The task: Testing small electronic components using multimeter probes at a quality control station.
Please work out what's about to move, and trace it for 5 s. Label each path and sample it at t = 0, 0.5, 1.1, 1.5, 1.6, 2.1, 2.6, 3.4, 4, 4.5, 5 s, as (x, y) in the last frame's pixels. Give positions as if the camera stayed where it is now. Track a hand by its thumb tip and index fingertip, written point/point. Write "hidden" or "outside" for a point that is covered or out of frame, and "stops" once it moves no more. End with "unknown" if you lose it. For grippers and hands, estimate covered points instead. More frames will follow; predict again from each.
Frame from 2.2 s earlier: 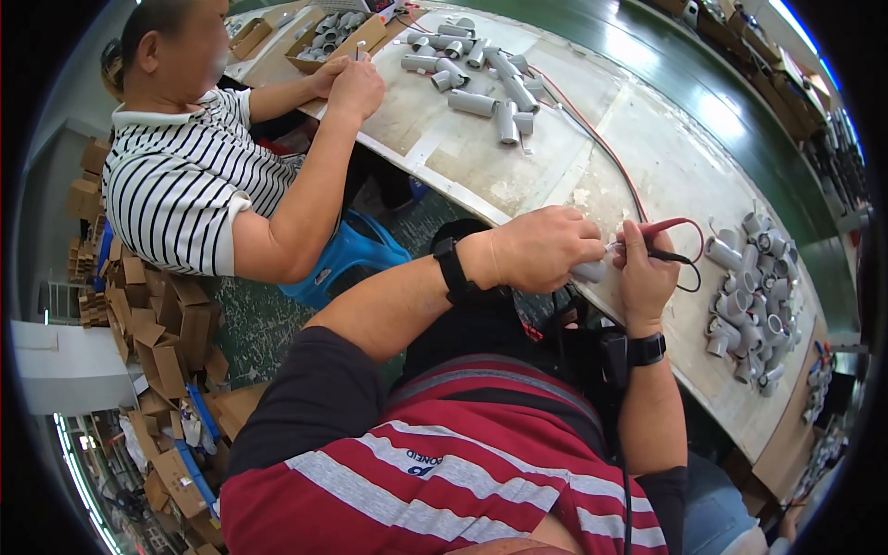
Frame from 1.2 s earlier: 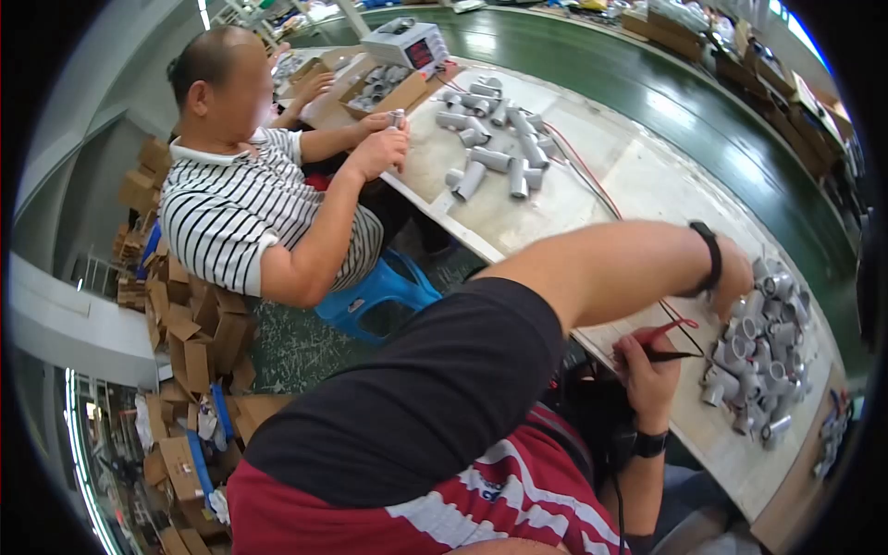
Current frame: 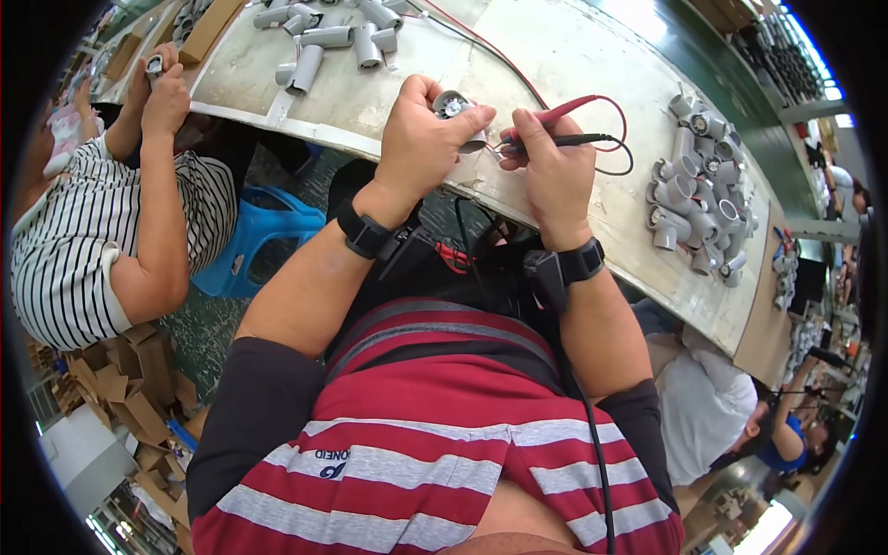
red and black test probes: (547, 130) (562, 139) (549, 146) (535, 139) (533, 138) (533, 137) (529, 135) (527, 133) (540, 140) (577, 141) (591, 173)
gray T-shaped lamp housing with wires: (458, 117) (446, 121) (440, 124) (441, 124) (439, 123) (449, 136) (449, 147) (450, 128) (473, 137) (317, 53) (294, 57)
left hand: (486, 106)/(449, 101) (482, 108)/(435, 111) (473, 106)/(432, 113) (472, 103)/(434, 113) (472, 103)/(440, 113) (475, 122)/(458, 117) (450, 173)/(459, 123) (458, 155)/(461, 114) (474, 155)/(476, 106) (318, 64)/(314, 53) (677, 139)/(699, 138)
right hand: (523, 113)/(519, 121) (531, 117)/(528, 123) (516, 125)/(516, 131) (504, 123)/(507, 130) (503, 120)/(505, 129) (498, 122)/(504, 128) (496, 122)/(504, 124) (491, 123)/(499, 126) (507, 128)/(511, 134) (553, 124)/(546, 134) (570, 176)/(569, 183)

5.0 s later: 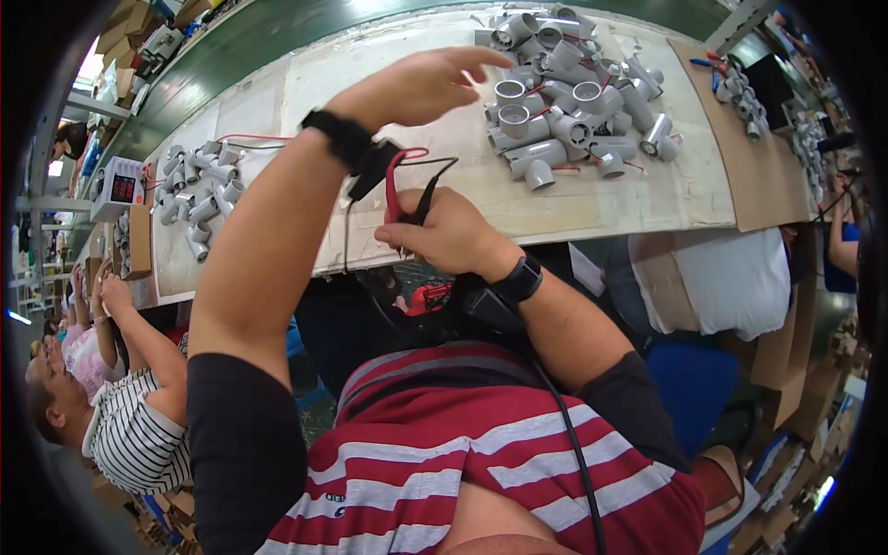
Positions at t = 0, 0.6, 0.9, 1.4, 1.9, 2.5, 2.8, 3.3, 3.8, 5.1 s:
red and black test probes: (405, 211) (411, 227) (342, 216) (324, 220) (321, 214) (319, 218) (317, 220) (315, 216) (357, 194) (407, 210)
gray T-shaped lamp housing with wires: hidden (325, 236) (336, 281) (338, 284) (335, 274) (308, 263) (302, 253) (299, 249) (287, 227) hidden
left hand: (473, 99)/(499, 73) (295, 224)/(313, 207) (293, 283)/(318, 270) (295, 280)/(316, 271) (304, 284)/(315, 266) (293, 279)/(271, 255) (285, 267)/(261, 245) (295, 273)/(266, 245) (273, 253)/(260, 237) (418, 152)/(439, 133)
right hand: (381, 235)/(395, 234) (375, 238)/(380, 242) (316, 221)/(323, 222) (300, 236)/(309, 234) (302, 236)/(311, 233) (299, 236)/(309, 232) (294, 239)/(305, 234) (294, 235)/(303, 233) (328, 204)/(333, 208) (386, 249)/(397, 248)

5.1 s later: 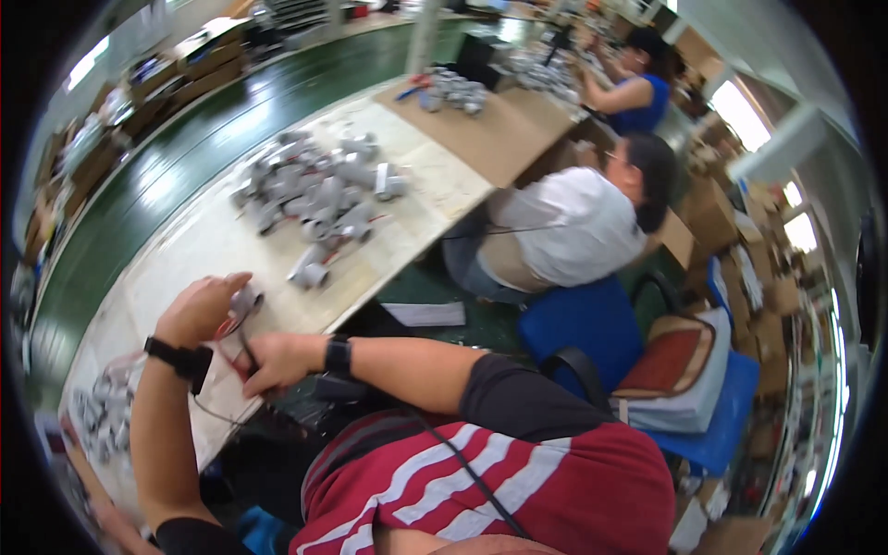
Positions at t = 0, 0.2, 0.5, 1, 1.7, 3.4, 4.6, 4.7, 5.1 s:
red and black test probes: (246, 361) (252, 403) (249, 388) (205, 377) (200, 393) (199, 396) (231, 359) (243, 347) (232, 332)
gray T-shaped lamp housing with wires: (246, 298) (225, 356) (149, 378) (174, 446) (190, 433) (192, 425) (120, 477) (122, 478) (133, 480)
left hand: (234, 314)/(241, 292) (224, 366)/(205, 346) (175, 385)/(151, 367) (184, 445)/(168, 435) (197, 432)/(184, 437) (194, 432)/(166, 423) (113, 463)/(117, 471) (107, 452)/(103, 463) (320, 301)/(318, 276)
right hand: (247, 396)/(256, 392) (255, 429)/(263, 427) (243, 401)/(250, 404) (190, 384)/(198, 387) (187, 409)/(196, 406) (186, 407)/(193, 406) (223, 375)/(231, 373) (226, 370)/(234, 367) (216, 350)/(219, 350)

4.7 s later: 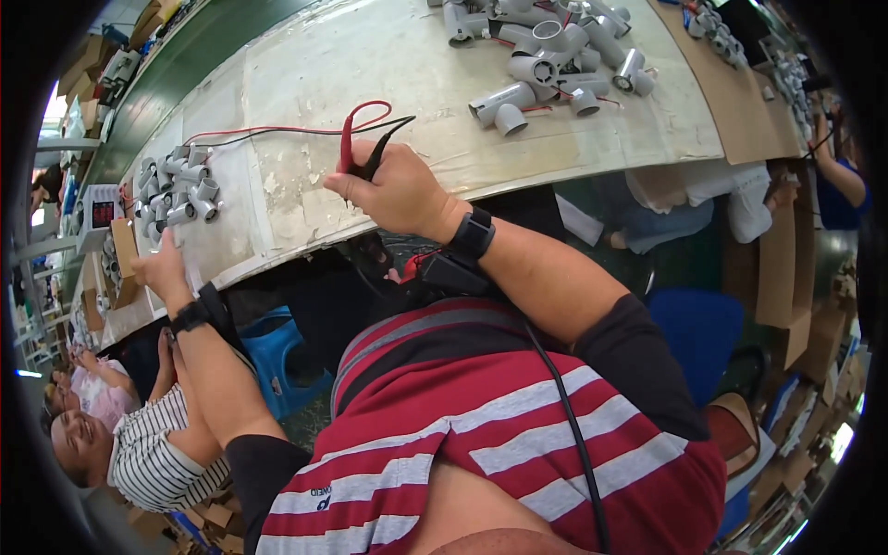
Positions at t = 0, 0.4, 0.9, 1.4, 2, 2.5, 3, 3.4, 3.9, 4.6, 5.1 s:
red and black test probes: (357, 162) (350, 141) (389, 175) (304, 190) (285, 199) (272, 209) (282, 208) (275, 198) (289, 206) (365, 185) (402, 210)
gray T-shaped lamp housing with wires: (502, 107) (502, 107) (546, 145) (261, 266) (258, 269) (239, 278) (242, 270) (229, 275) (229, 268) (171, 279) (146, 285)
gray T-shaped lamp housing with wires: hidden hidden hidden (438, 96) (438, 96) (438, 96) (438, 96) (438, 96) (438, 96) (438, 96) (462, 94)
left hand: (153, 238)/(144, 249) (488, 149)/(498, 117) (492, 233)/(483, 149) (243, 270)/(276, 254) (249, 271)/(278, 256) (246, 279)/(264, 256) (261, 274)/(263, 249) (255, 276)/(250, 249) (265, 258)/(257, 241) (189, 215)/(166, 206) (449, 107)/(476, 84)
right hand: (322, 183)/(334, 182) (318, 158)/(323, 157) (334, 199)/(345, 196) (277, 200)/(288, 200) (263, 219)/(274, 214) (253, 227)/(264, 223) (262, 223)/(275, 220) (258, 223)/(271, 218) (268, 223)/(279, 221) (340, 205)/(355, 207) (398, 249)/(402, 246)

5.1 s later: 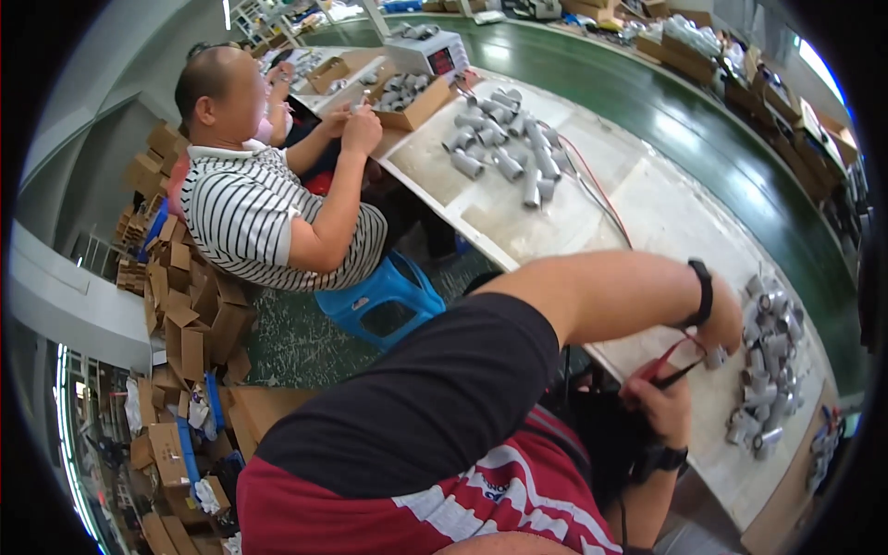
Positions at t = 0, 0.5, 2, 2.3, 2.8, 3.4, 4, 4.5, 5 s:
red and black test probes: (656, 376) (660, 377) (623, 263) (624, 283) (615, 252) (621, 264) (619, 265) (622, 262) (611, 252)
gray T-shaped lamp housing with wires: (715, 354) (629, 237) (581, 254) (582, 266) (567, 245) (573, 254) (571, 254) (571, 254) (562, 240)
left hand: (708, 355)/(725, 358) (633, 271)/(643, 224) (574, 274)/(583, 234) (578, 282)/(587, 246) (557, 268)/(568, 228) (565, 275)/(579, 236) (566, 274)/(576, 233) (568, 276)/(578, 234) (568, 262)/(572, 225)
right hand: (632, 388)/(632, 387) (641, 372)/(639, 376) (600, 251)/(599, 261) (604, 264)/(605, 273) (593, 243)/(595, 252) (604, 247)/(604, 256) (603, 248)/(603, 256) (604, 248)/(603, 257) (595, 241)/(597, 251)

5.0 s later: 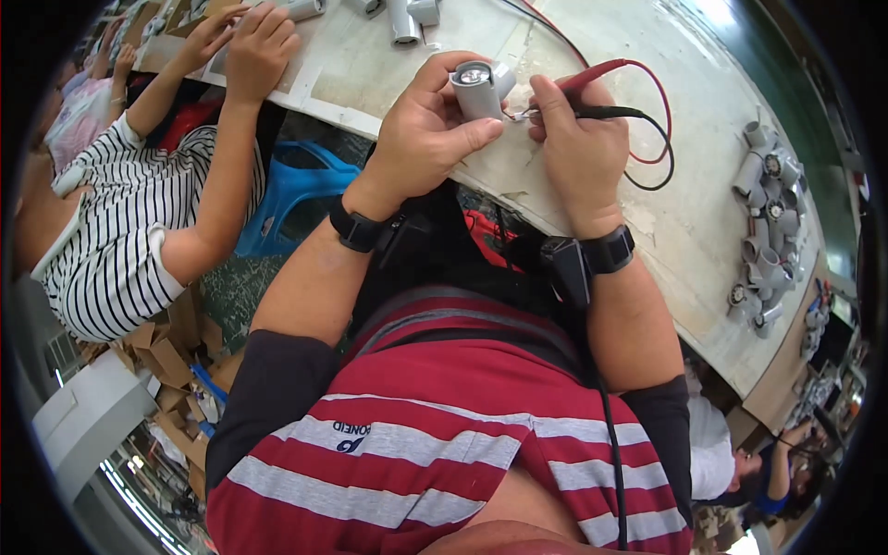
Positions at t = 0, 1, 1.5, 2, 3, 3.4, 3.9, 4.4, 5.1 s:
red and black test probes: (572, 99) (595, 131) (599, 134) (658, 117) (597, 207) (622, 183) (632, 164) (642, 170) (638, 191)
gray T-shaped lamp housing with wires: (480, 90) (496, 123) (507, 124) (530, 84) hidden hidden hidden hidden hidden
gray T-shaped lamp housing with wires: hidden hidden hidden hidden hidden hidden hidden (807, 181) (545, 180)
left hand: (502, 133)/(493, 67) (512, 163)/(511, 93) (517, 167)/(515, 96) (531, 144)/(536, 75) unknown
right hand: (541, 84)/(546, 98) (561, 106)/(562, 120) (567, 108)/(567, 124) (613, 99)/(600, 114) (568, 209)/(571, 218) (587, 180)/(588, 186) (604, 154)/(605, 162) (625, 192)/(623, 190) (583, 207)/(579, 209)

